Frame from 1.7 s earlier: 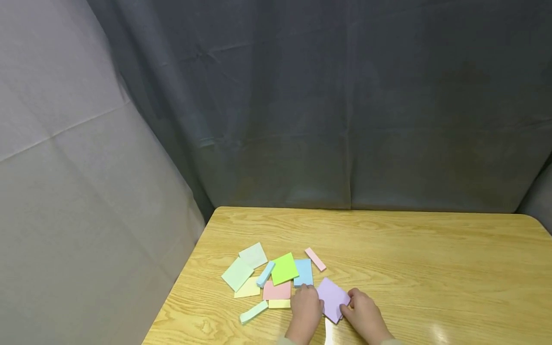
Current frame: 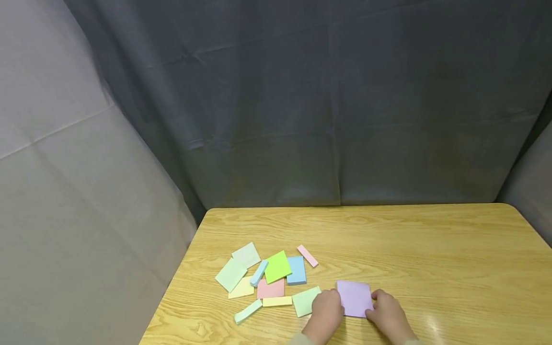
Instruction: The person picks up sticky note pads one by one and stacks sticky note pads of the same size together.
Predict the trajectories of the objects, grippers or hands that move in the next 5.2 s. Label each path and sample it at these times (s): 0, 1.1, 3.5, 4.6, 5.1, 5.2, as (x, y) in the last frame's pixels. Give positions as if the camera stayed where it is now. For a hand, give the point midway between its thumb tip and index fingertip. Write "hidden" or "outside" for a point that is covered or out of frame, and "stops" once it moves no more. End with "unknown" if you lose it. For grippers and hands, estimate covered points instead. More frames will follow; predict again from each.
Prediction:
large purple square sticky note pad: (355, 299) (378, 297) (403, 300) stops
left hand: (344, 302) (365, 301) (358, 289) (315, 293) stops
right hand: (376, 301) (399, 300) unknown

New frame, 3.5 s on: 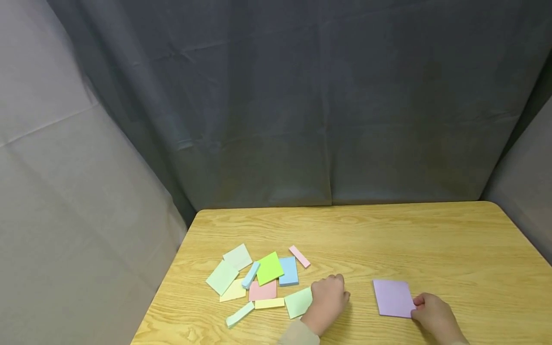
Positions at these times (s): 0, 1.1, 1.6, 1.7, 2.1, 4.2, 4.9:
pale green rectangular sticky note pad: (300, 303) (300, 303) (307, 299) (307, 300) (307, 300) (312, 300) (315, 301)
left hand: (350, 289) (307, 294) (305, 295) (306, 296) (307, 300) (312, 292) (312, 298)

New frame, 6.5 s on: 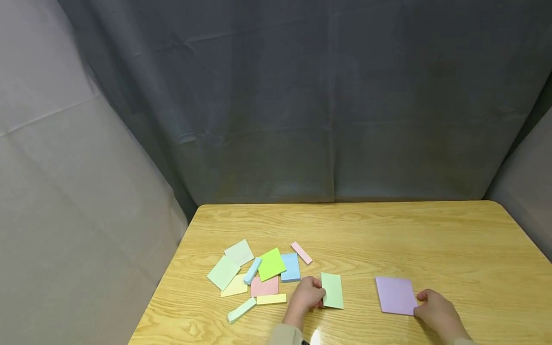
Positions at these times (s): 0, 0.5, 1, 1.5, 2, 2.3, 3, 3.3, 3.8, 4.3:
left hand: (330, 288) (331, 288) (332, 287) (331, 286) (320, 278) (308, 274) (301, 272) (301, 271) (302, 272) (300, 267)

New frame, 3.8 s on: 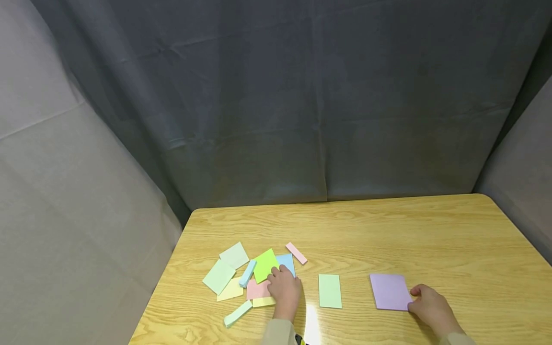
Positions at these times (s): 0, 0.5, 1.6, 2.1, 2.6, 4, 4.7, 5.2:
blue rectangular sticky note pad: (285, 265) (286, 264) (296, 274) (299, 275) (301, 277) (313, 277) (324, 280) (330, 289)
left hand: (298, 272) (295, 267) (299, 273) (301, 272) (300, 278) (313, 277) (324, 281) (328, 289)

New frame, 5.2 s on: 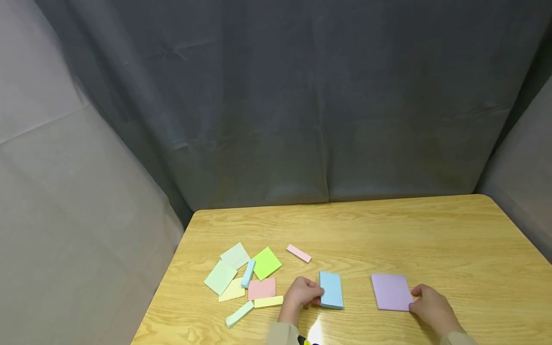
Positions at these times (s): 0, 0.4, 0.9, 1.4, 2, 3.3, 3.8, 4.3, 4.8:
left hand: (330, 289) (327, 291) (326, 291) (325, 290) (307, 279) (264, 268) (252, 266) (249, 271) (256, 273)

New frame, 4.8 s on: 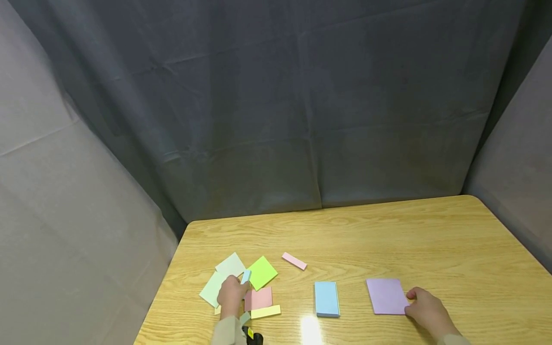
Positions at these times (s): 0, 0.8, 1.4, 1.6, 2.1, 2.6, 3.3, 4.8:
narrow light blue sticky note pad: (245, 281) (246, 280) (245, 284) (245, 284) (248, 283) (250, 280) (265, 273) (299, 295)
left hand: (252, 282) (256, 284) (249, 284) (248, 286) (253, 284) (255, 282) (270, 272) (304, 292)

